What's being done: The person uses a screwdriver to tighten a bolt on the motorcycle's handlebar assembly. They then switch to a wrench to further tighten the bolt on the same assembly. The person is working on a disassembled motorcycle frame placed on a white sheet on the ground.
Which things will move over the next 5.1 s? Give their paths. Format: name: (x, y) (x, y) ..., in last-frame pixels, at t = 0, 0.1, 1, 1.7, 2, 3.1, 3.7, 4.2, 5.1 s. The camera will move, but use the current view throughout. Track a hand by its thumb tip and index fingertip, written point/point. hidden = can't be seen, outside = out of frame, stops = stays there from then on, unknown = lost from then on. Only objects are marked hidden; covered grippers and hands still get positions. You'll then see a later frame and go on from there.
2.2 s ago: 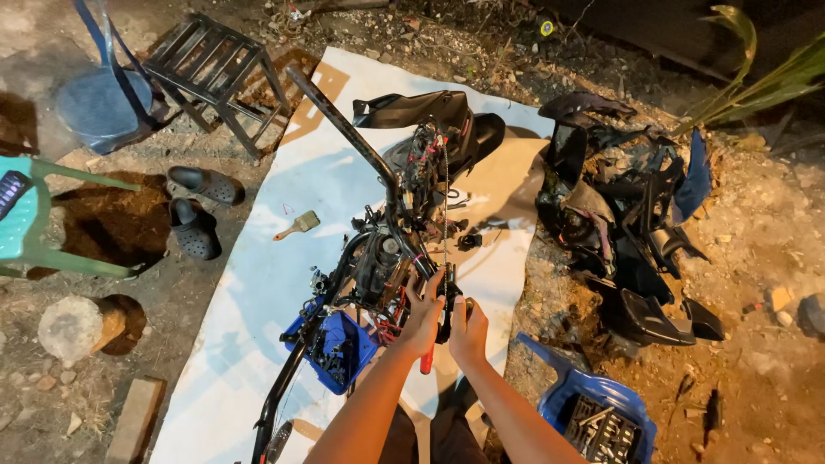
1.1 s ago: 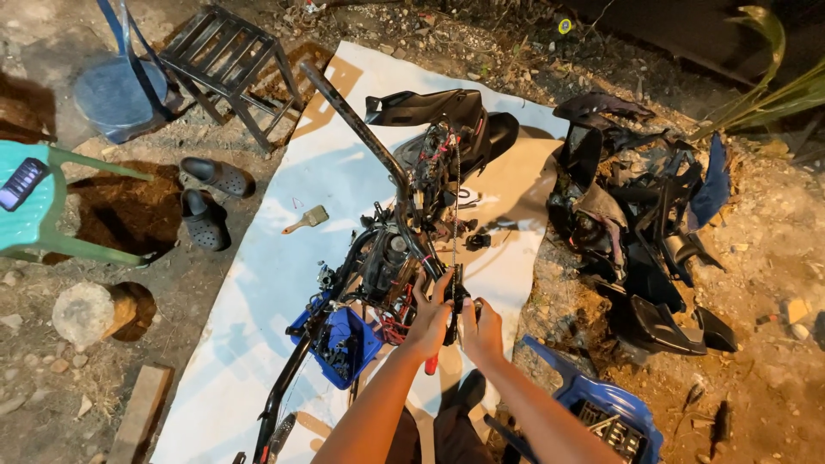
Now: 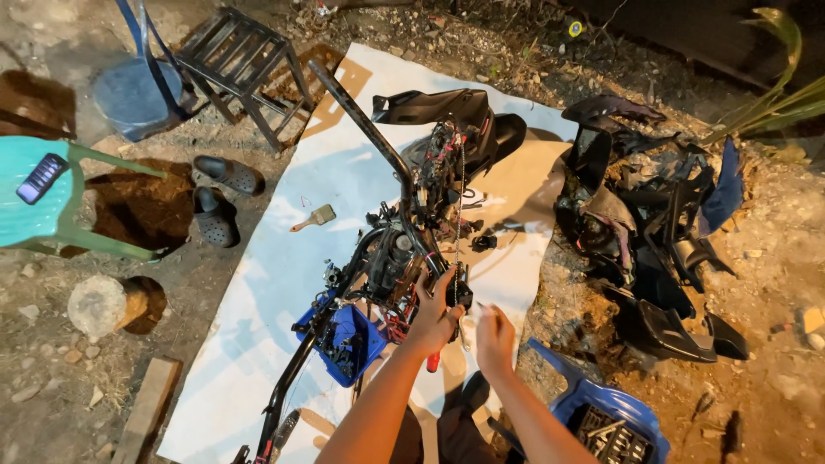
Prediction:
metal ratchet wrench: (483, 309) (494, 327) (474, 322) (473, 320) (474, 317) (466, 322) (463, 328) stops
right hand: (486, 310)/(477, 322) (500, 324)/(493, 344) (473, 321)/(469, 329) (480, 318)/(464, 309) (478, 318)/(461, 319) (469, 322)/(458, 328) (465, 326)/(449, 331) (480, 326)/(452, 319) (474, 321)/(458, 341)

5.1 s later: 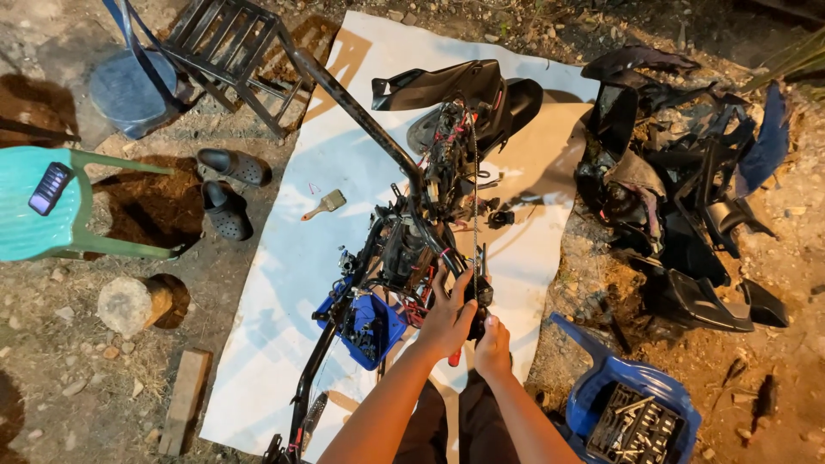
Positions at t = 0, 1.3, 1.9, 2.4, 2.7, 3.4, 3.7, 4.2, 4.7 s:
left hand: (472, 301)/(469, 268) (469, 299)/(466, 267) (467, 302)/(463, 268) (469, 303)/(465, 269) (475, 328)/(480, 306) (481, 319)/(489, 312) (470, 322)/(487, 311) (482, 324)/(490, 312) (481, 318)/(485, 310)
right hand: (494, 315)/(479, 333) (483, 321)/(510, 315) (477, 308)/(488, 330) (493, 334)/(519, 299) (494, 336)/(521, 303) (485, 306)/(485, 332) (495, 328)/(478, 347) (505, 320)/(505, 300) (491, 326)/(485, 324)

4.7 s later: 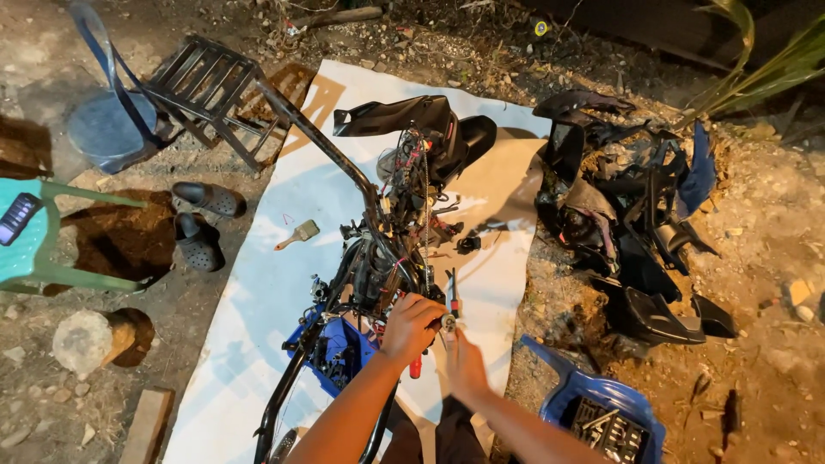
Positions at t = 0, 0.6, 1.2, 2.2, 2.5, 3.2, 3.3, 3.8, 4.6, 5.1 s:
right hand: (451, 333)/(447, 333) (467, 320)/(468, 304) (452, 335)/(443, 348) (451, 336)/(442, 346) (466, 327)/(472, 315) (448, 339)/(439, 348) (451, 338)/(448, 340) (466, 329)/(471, 315) (466, 323)/(469, 307) (450, 337)/(443, 335)

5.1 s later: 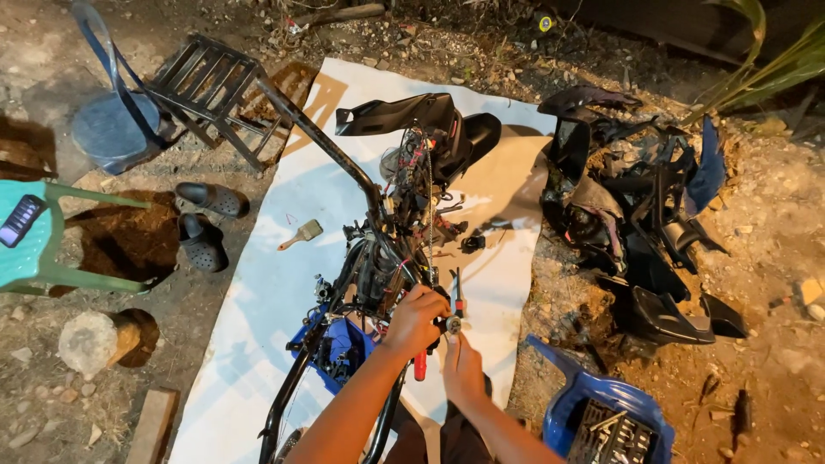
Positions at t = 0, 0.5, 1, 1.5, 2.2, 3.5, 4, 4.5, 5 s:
right hand: (453, 338)/(446, 335) (476, 325)/(468, 307) (457, 339)/(453, 336) (473, 325)/(474, 309) (462, 334)/(465, 340) (475, 329)/(474, 312) (454, 337)/(446, 340) (474, 328)/(472, 312) (449, 340)/(443, 344)

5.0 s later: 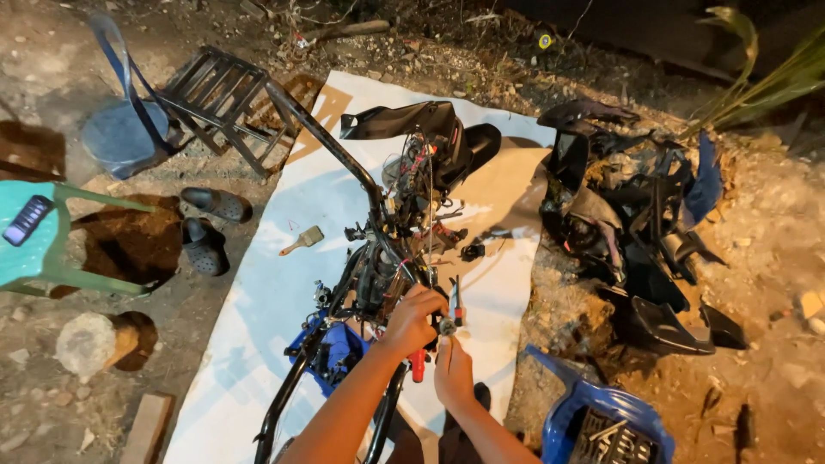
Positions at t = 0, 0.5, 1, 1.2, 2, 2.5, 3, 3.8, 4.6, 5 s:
metal ratchet wrench: (447, 331) (459, 319) (452, 330) (458, 329) (450, 335) (456, 334) (463, 322) (474, 332) (448, 320) (455, 316)
left hand: (430, 320)/(440, 313) (443, 325)/(448, 314) (448, 322)/(446, 313) (447, 328)/(458, 315) (435, 327)/(448, 321) (447, 325)/(448, 307) (453, 320)/(441, 313) (440, 324)/(436, 306) (409, 379)/(407, 365) (405, 380)/(402, 364)
right hand: (445, 340)/(439, 345) (469, 325)/(473, 309) (451, 336)/(444, 345) (463, 338)/(463, 330) (447, 341)/(444, 344) (459, 338)/(455, 340) (469, 329)/(471, 325) (472, 339)/(466, 356) (440, 315)/(449, 308) (442, 314)/(450, 305)

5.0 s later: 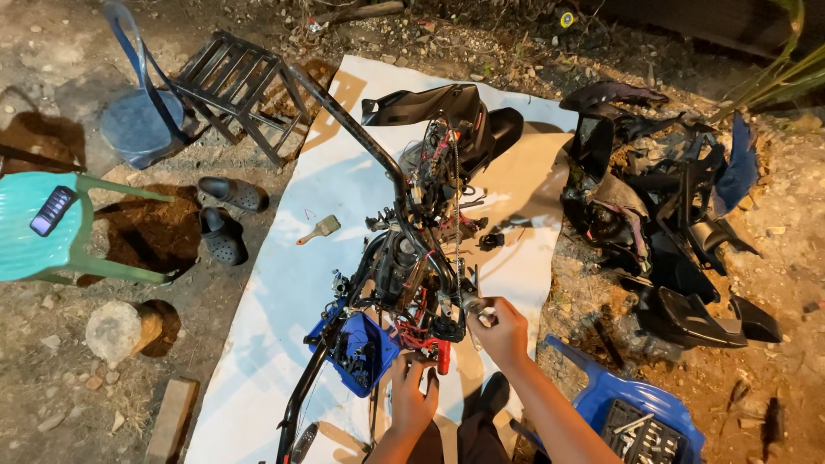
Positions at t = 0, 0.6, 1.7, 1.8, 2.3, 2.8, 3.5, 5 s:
metal ratchet wrench: (485, 314) (390, 360) (495, 319) (495, 315) (482, 305) (484, 305) (478, 301) (485, 298)
left hand: (433, 379)/(431, 363) (381, 422)/(380, 419) (455, 303)/(450, 292) (463, 298)/(457, 283) (459, 293)/(455, 279) (462, 294)/(456, 279) stops
right hand: (471, 312)/(479, 303) (374, 366)/(378, 362) (501, 307)/(489, 327) (503, 299)/(493, 325) (489, 300)/(490, 322) (488, 298)/(490, 321) (479, 301)/(470, 310) (480, 305)/(487, 315)

